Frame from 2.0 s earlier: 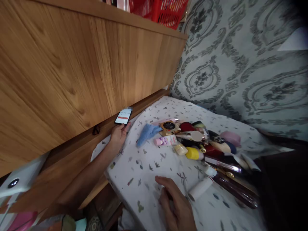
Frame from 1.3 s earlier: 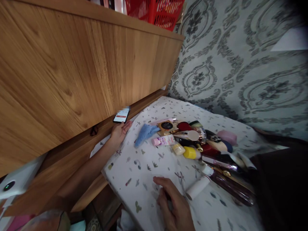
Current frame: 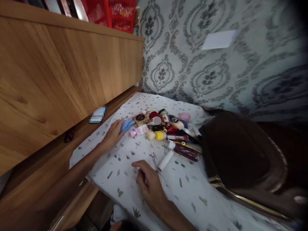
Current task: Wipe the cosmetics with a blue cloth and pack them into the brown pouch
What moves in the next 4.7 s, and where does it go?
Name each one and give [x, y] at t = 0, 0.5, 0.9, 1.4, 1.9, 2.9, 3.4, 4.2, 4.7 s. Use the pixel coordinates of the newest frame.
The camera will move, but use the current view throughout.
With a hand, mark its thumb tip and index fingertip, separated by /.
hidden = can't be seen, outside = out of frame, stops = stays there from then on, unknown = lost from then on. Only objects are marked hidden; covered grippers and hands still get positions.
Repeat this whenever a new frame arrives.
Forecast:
blue cloth: [127, 125] [150, 122] [155, 114] [143, 105] [151, 109] [172, 129] [158, 120] [142, 113] [151, 125]
dark red bottle with white cap: [186, 152] [186, 152] [175, 146] [155, 131] hidden hidden [143, 133] stops
metallic pink tube: [178, 137] [178, 137] [178, 137] [169, 116] [143, 104] stops
left hand: [125, 132]/[125, 122] [147, 131]/[149, 129] [155, 124]/[160, 125] [145, 109]/[147, 108] [149, 110]/[153, 108] [170, 136]/[173, 131] [163, 121]/[163, 119] [148, 113]/[146, 109] [159, 124]/[160, 119]
right hand: [141, 173]/[132, 167] [175, 161]/[168, 153] [174, 149]/[177, 136] [151, 132]/[156, 121] [148, 121]/[150, 116] [189, 132]/[191, 129] [201, 121]/[192, 118] [162, 131]/[166, 126] [163, 131]/[168, 122]

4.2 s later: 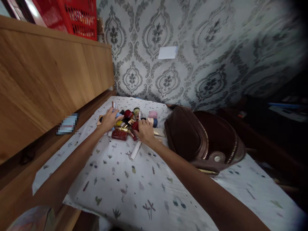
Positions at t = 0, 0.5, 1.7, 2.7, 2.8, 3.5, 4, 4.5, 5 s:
blue cloth: [116, 116] [125, 126] [135, 129] [123, 113] [128, 116] [158, 147] [148, 146] stops
red jar with gold lid: [136, 126] [144, 126] [185, 156] [163, 153] [161, 153] [157, 149] [154, 147] [165, 154] [174, 180]
left hand: [121, 115]/[119, 112] [129, 124]/[130, 119] [138, 127]/[140, 127] [121, 111]/[127, 106] [126, 114]/[131, 108] [159, 152]/[159, 141] [155, 137]/[155, 143] [155, 139]/[157, 135] [156, 147]/[154, 140]
right hand: [135, 130]/[138, 124] [135, 129]/[138, 121] [167, 147]/[160, 147] [165, 147]/[158, 146] [165, 147]/[157, 146] [156, 147]/[155, 145] [156, 147]/[158, 138] [159, 146]/[160, 139] [158, 144]/[155, 141]

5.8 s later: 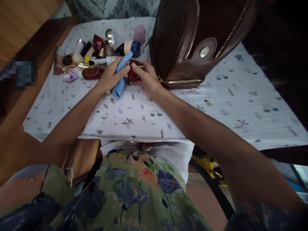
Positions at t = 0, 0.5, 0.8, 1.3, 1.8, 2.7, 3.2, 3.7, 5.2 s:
red jar with gold lid: [133, 71] [133, 71] [133, 71] [129, 68] [131, 66] [130, 60] [129, 65] [132, 64] [131, 74]
left hand: [129, 66]/[131, 64] [130, 66]/[130, 65] [129, 67]/[130, 64] [126, 67]/[129, 60] [128, 70]/[128, 51] [121, 57]/[127, 50] [125, 62]/[130, 57] [121, 59]/[127, 51] [122, 69]/[130, 64]
right hand: [130, 61]/[133, 64] [130, 62]/[133, 64] [129, 61]/[133, 65] [129, 63]/[131, 60] [133, 56]/[132, 57] [136, 51]/[135, 55] [129, 61]/[127, 64] [130, 58]/[131, 63] [131, 69]/[131, 64]

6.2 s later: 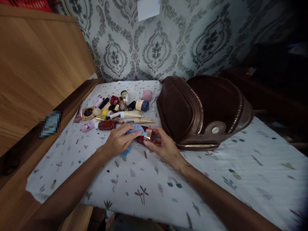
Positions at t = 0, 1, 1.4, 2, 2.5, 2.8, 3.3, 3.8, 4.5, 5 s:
blue cloth: [132, 135] [134, 138] [131, 140] [133, 141] [132, 139] [134, 139] [133, 139] [136, 137] [141, 141] [137, 144]
red jar with gold lid: [147, 135] [149, 137] [144, 142] [145, 140] [143, 139] [144, 142] [143, 142] [145, 144] [154, 132] [149, 140]
left hand: [134, 134]/[142, 133] [134, 136]/[144, 135] [134, 136]/[143, 135] [134, 136]/[143, 136] [133, 136]/[143, 136] [133, 137]/[144, 137] [134, 136]/[144, 135] [135, 139]/[144, 140] [140, 145]/[151, 147] [136, 141]/[144, 144]
right hand: [142, 141]/[146, 129] [142, 144]/[148, 131] [145, 137]/[145, 133] [145, 137]/[143, 132] [144, 138]/[144, 129] [148, 132]/[148, 140] [143, 142]/[143, 131] [146, 134]/[146, 140] [158, 126]/[155, 134] [153, 131]/[147, 134]

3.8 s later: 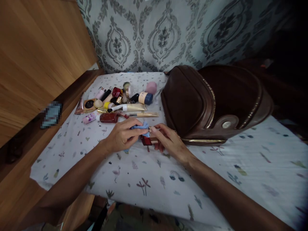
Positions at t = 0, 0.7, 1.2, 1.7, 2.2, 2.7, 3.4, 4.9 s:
blue cloth: [140, 130] [146, 134] [141, 137] [141, 145] [153, 134] [140, 135] [177, 111] [166, 137]
red jar with gold lid: [149, 137] [159, 126] [154, 133] [153, 127] [160, 135] [179, 116] [190, 88] hidden
left hand: [138, 131]/[149, 133] [144, 138]/[156, 140] [140, 134]/[149, 137] [147, 130]/[146, 119] [150, 141]/[156, 139] [147, 111]/[153, 108] [185, 109]/[213, 99] [185, 112]/[213, 98]
right hand: [150, 127]/[150, 133] [163, 119]/[160, 127] [159, 124]/[151, 127] [149, 139]/[155, 117] [150, 140]/[153, 128] [172, 124]/[189, 106] [186, 88]/[191, 85] unknown

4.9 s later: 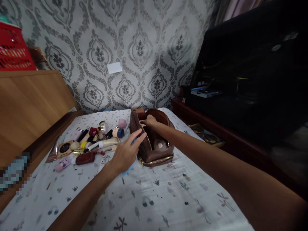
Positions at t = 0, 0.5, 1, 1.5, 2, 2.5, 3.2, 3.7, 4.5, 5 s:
blue cloth: [128, 166] [128, 171] [112, 172] [108, 148] [116, 136] [116, 136] [115, 142] [102, 146] [82, 156] [92, 165]
cream bottle with navy cap: [118, 133] [118, 133] [118, 133] [119, 134] [121, 135] [121, 135] [121, 135] [108, 136] [94, 137] [85, 137]
clear bottle with pink cap: [122, 124] [122, 124] [122, 124] [122, 124] [123, 123] [120, 123] [122, 128] [118, 139] stops
left hand: [136, 144]/[147, 134] [133, 146]/[140, 137] [118, 149]/[122, 148] [113, 136]/[119, 128] [123, 122]/[121, 117] [122, 124]/[118, 121] [125, 131]/[122, 126] [109, 140]/[111, 132] [96, 135]/[95, 134] [101, 152]/[104, 151]

